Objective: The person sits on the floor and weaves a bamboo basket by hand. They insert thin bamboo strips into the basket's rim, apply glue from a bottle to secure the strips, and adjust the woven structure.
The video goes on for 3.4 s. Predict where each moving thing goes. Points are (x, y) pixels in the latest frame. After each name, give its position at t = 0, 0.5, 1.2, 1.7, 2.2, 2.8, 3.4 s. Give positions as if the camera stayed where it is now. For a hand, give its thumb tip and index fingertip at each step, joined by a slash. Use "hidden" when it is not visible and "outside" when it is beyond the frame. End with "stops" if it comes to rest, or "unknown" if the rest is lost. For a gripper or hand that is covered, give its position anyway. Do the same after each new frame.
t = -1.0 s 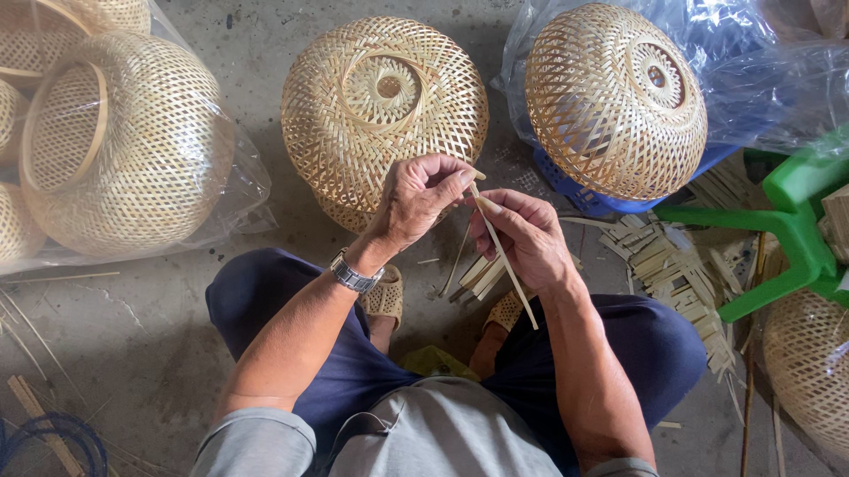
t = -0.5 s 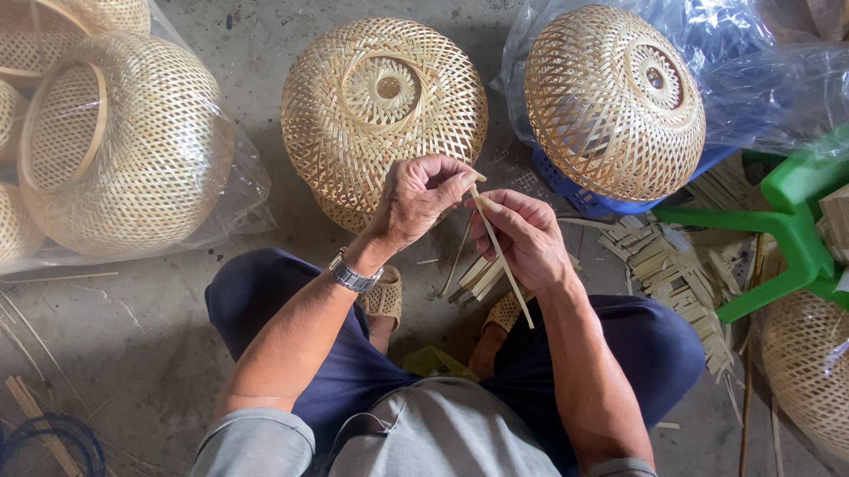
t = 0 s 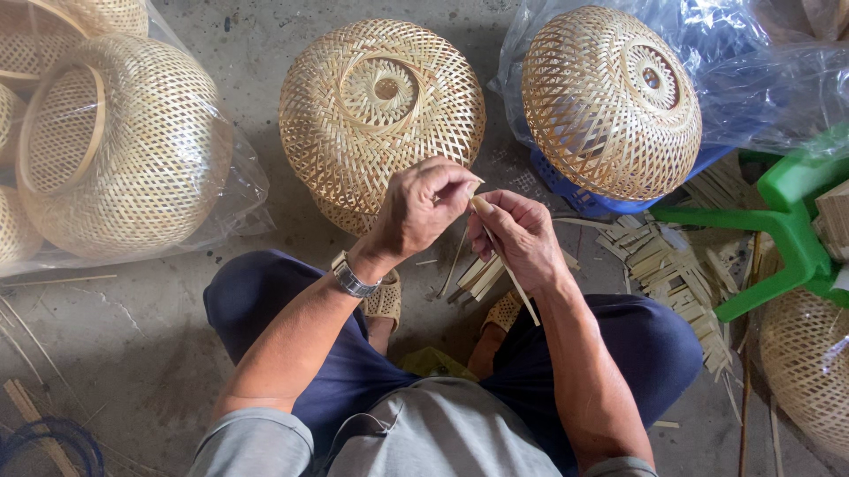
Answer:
thin bamboo strip: (505, 261) (491, 264) (496, 259) (495, 251) (498, 247) (497, 248) (493, 242)
left hand: (470, 188)/(472, 183) (493, 223)/(493, 200) (470, 194)/(473, 156) (468, 181)/(471, 189) (470, 184)/(478, 178) (469, 180)/(477, 174) (464, 173)/(468, 166)
right hand: (486, 201)/(470, 209) (504, 204)/(476, 187) (493, 203)/(473, 190) (477, 206)/(471, 205) (483, 203)/(473, 210) (485, 200)/(471, 206) (478, 203)/(463, 205)

